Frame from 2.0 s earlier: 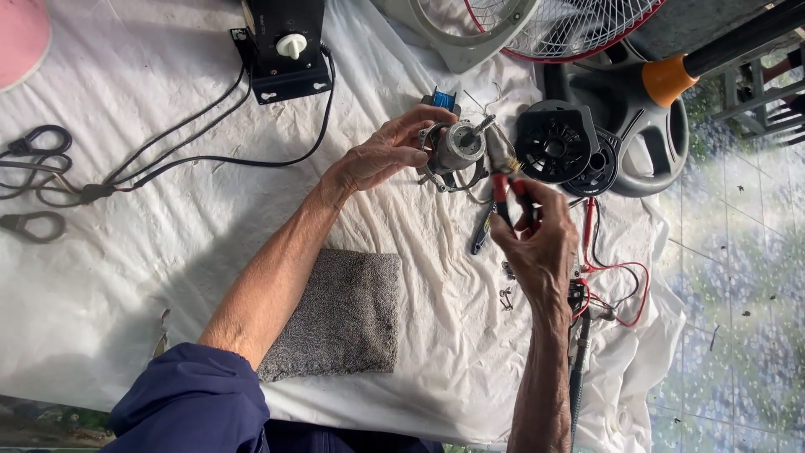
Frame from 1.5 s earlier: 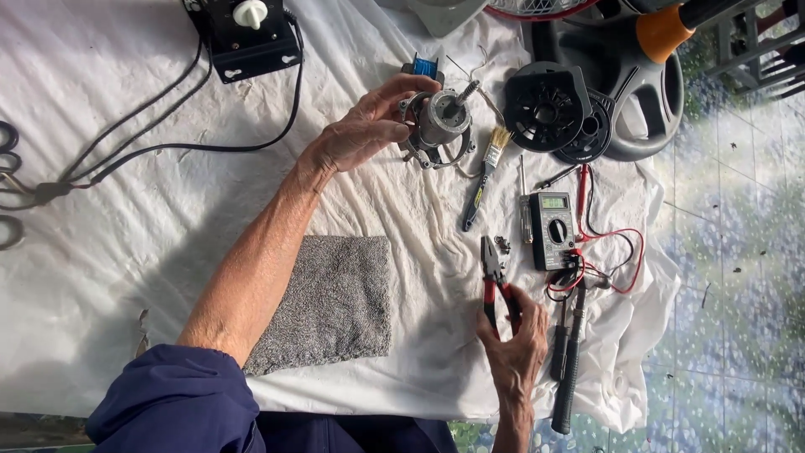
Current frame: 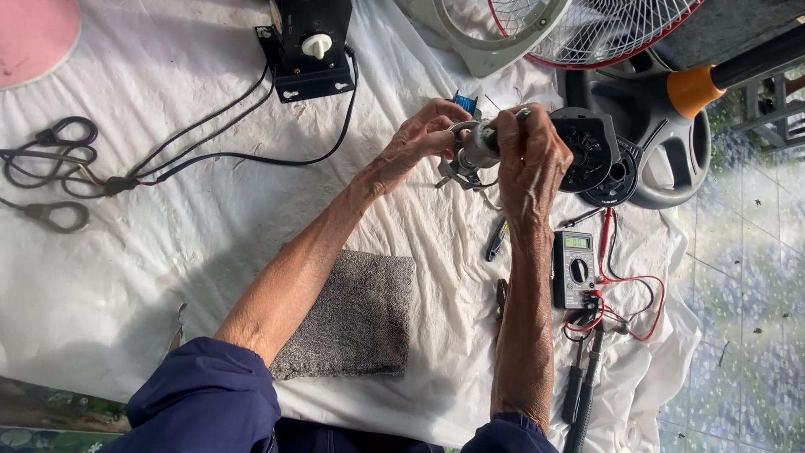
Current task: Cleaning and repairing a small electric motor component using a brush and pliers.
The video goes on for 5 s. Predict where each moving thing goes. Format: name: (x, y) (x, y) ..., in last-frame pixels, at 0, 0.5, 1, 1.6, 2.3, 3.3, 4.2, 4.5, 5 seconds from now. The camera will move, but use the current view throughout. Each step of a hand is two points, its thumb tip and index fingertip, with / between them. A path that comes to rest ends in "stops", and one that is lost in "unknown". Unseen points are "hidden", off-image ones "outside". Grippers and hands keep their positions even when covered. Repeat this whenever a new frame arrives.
motor rotor with shaft and metal bracket: (473, 148) (475, 152) (475, 155) (471, 154) (482, 154) (443, 155) (426, 166) (427, 174) (431, 176)
left hand: (455, 134)/(468, 113) (451, 142)/(465, 116) (454, 143)/(467, 117) (454, 143)/(465, 118) (452, 145)/(443, 157) (417, 97)/(423, 109) (402, 94)/(406, 121) (413, 102)/(413, 129) (435, 116)/(431, 126)
right hand: (504, 112)/(498, 125) (508, 121)/(501, 133) (503, 122)/(500, 134) (500, 121)/(495, 134) (546, 151)/(520, 150) (460, 181)/(459, 181) (449, 191)/(443, 191) (457, 187)/(448, 203) (469, 183)/(461, 189)

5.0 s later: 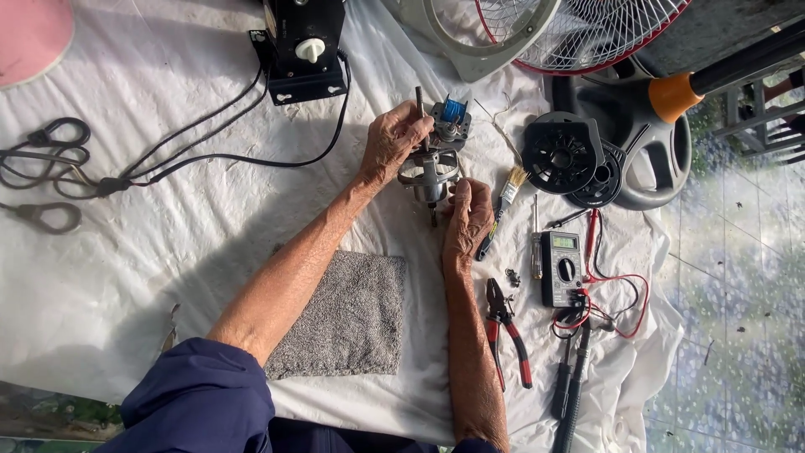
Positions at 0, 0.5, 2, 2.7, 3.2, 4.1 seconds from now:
motor rotor with shaft and metal bracket: (429, 175) (429, 174) (423, 182) (453, 166) (421, 179) (424, 177)
black fan wall mount with white knob and cords: (306, 48) (306, 48) (306, 48) (343, 20) (369, 21) (358, 29)
left hand: (433, 117)/(429, 126) (419, 109)/(418, 130) (423, 123)/(410, 129) (432, 126)/(412, 133) (426, 122)/(416, 121) (422, 111)/(418, 134)
right hand: (466, 182)/(458, 187) (476, 166)/(473, 164) (343, 54)/outside (310, 21)/outside (351, 30)/outside (392, 229)/(392, 220)

